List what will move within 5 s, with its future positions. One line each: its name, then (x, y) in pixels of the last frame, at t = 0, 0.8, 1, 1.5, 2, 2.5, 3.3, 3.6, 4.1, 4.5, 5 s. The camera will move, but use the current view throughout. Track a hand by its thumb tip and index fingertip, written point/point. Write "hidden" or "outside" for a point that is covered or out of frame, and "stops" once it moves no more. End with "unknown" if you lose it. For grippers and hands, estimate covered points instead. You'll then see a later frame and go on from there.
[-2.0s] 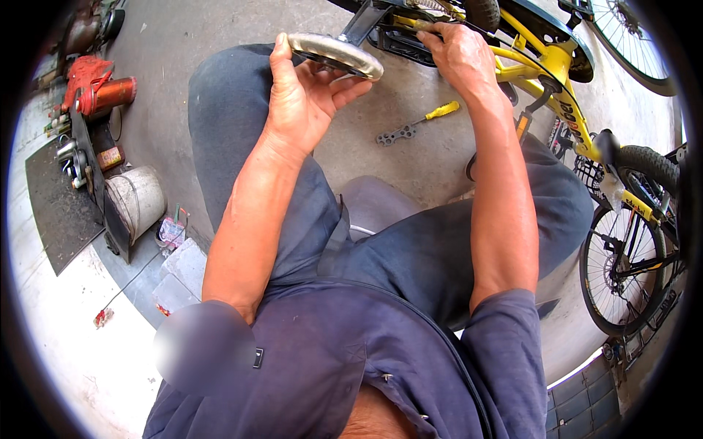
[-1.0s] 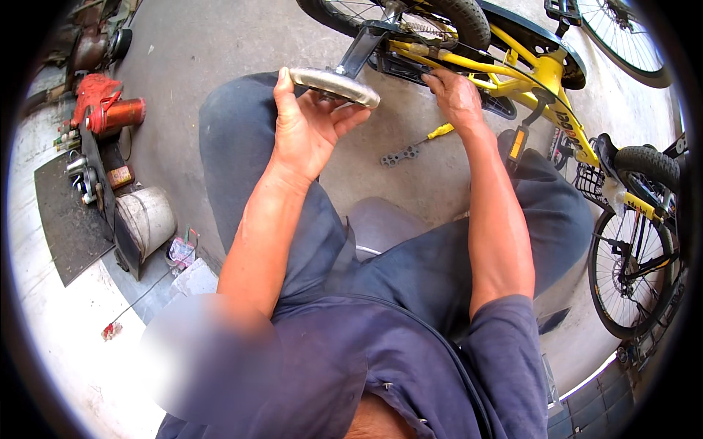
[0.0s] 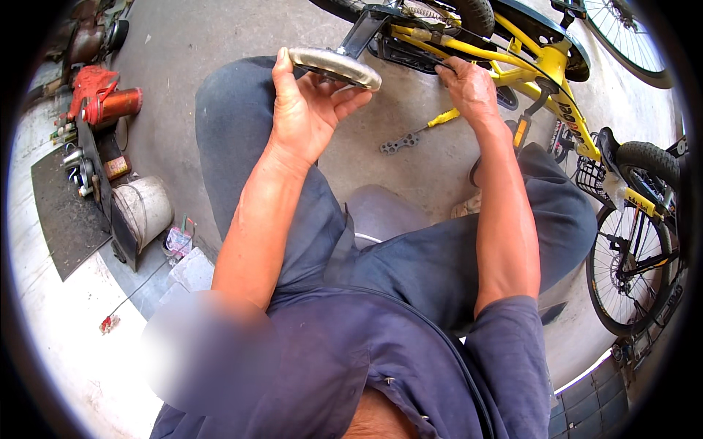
training wheel with black bracket: (335, 67) (334, 67) (334, 67) (334, 66) (332, 68) (332, 69) (334, 62) (333, 51) (338, 70) (330, 85) (330, 89)
long dark metal wrench: (434, 58) (430, 50) (429, 46) (431, 44) (427, 54) (423, 59) (439, 78) (445, 78) (452, 61) (437, 73) (431, 67)
left hand: (276, 51)/(345, 65) (277, 49)/(344, 66) (277, 51)/(343, 66) (275, 51)/(344, 65) (273, 51)/(344, 64) (274, 52)/(343, 68) (275, 48)/(345, 65) (277, 39)/(341, 57) (287, 41)/(345, 67) (301, 36)/(339, 61) (356, 42)/(359, 64)
right hand: (440, 68)/(446, 66) (434, 60)/(443, 60) (431, 52)/(440, 49) (431, 49)/(438, 40) (427, 61)/(436, 54) (423, 65)/(431, 62) (443, 86)/(448, 86) (449, 89)/(452, 89) (464, 74)/(470, 77) (449, 82)/(454, 83) (444, 77)/(450, 82)

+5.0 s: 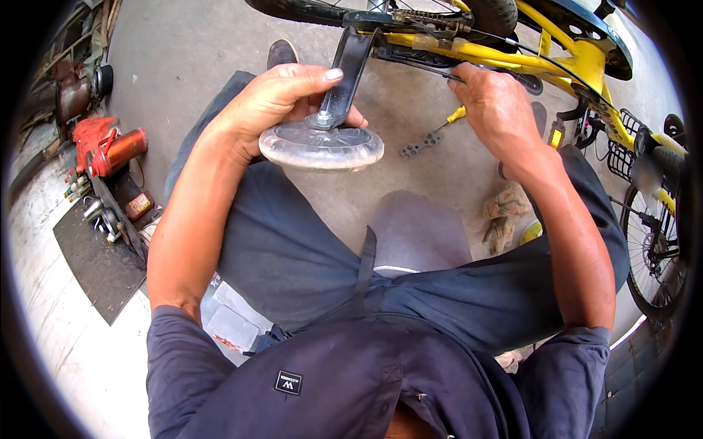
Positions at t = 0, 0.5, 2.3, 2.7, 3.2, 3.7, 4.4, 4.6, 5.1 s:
long dark metal wrench: (439, 72) (438, 69) (430, 68) (427, 75) (429, 78) (425, 72) (423, 67) (416, 62) (409, 57)
right hand: (457, 84)/(465, 87) (457, 79)/(462, 82) (443, 80)/(453, 79) (451, 95)/(450, 97) (448, 90)/(456, 90) (445, 82)/(452, 82) (446, 80)/(450, 81) (441, 79)/(441, 80) (433, 76)/(432, 77)

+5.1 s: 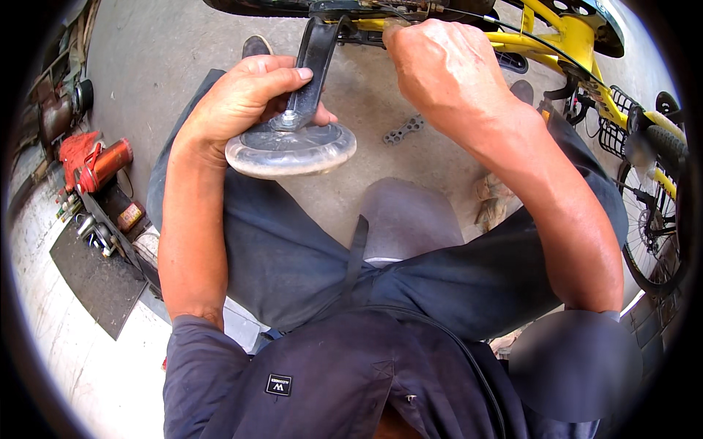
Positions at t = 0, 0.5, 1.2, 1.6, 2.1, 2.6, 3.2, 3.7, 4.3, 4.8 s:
training wheel with black bracket: (292, 143) (290, 143) (295, 144) (289, 148) (297, 144) (296, 145) (293, 145) (296, 145) (296, 145) (364, 109)
long dark metal wrench: (381, 43) (402, 50) (413, 57) (413, 59) (413, 51) (409, 50) (390, 46) (370, 39) (404, 50) (427, 31)
left hand: (308, 72)/(318, 90) (309, 71)/(318, 91) (310, 75)/(318, 88) (305, 82)/(314, 95) (314, 77)/(320, 87) (311, 74)/(320, 88) (308, 73)/(318, 89) (311, 72)/(315, 93) (313, 75)/(320, 90) (354, 68)/(345, 78)
right hand: (408, 61)/(407, 62) (422, 63)/(428, 65) (433, 67)/(439, 65) (436, 69)/(436, 61) (441, 59)/(437, 60) (440, 59)/(436, 56) (415, 55)/(417, 53) (400, 66)/(409, 71) (433, 68)/(430, 67) (448, 59)/(453, 54)

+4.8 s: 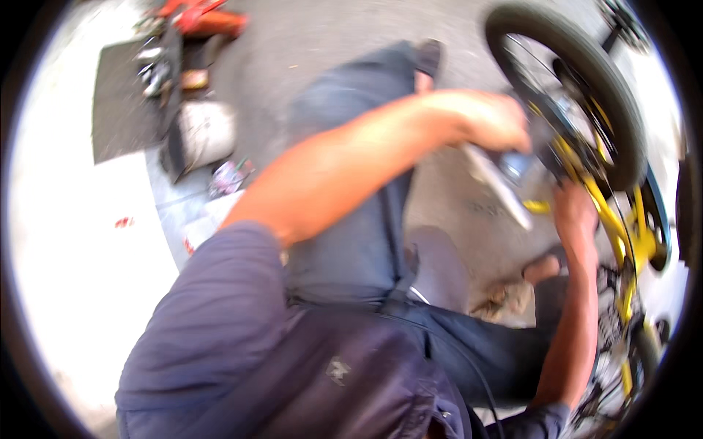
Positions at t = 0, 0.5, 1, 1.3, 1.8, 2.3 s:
training wheel with black bracket: (500, 184) (509, 183) (508, 180) (536, 163) (521, 177) (501, 183)
long dark metal wrench: (568, 167) (592, 171) (622, 125) (210, 220) (602, 90) (573, 201)
left hand: (518, 155)/(502, 152) (520, 153)/(515, 154) (521, 155)/(515, 154) (519, 152)/(515, 156) (530, 152)/(522, 150) (513, 153)/(501, 151)
right hand: (557, 189)/(561, 187) (600, 199)/(602, 208) (613, 162)/(606, 154) (239, 110)/(232, 100) (602, 136)/(590, 120) (572, 225)/(569, 221)

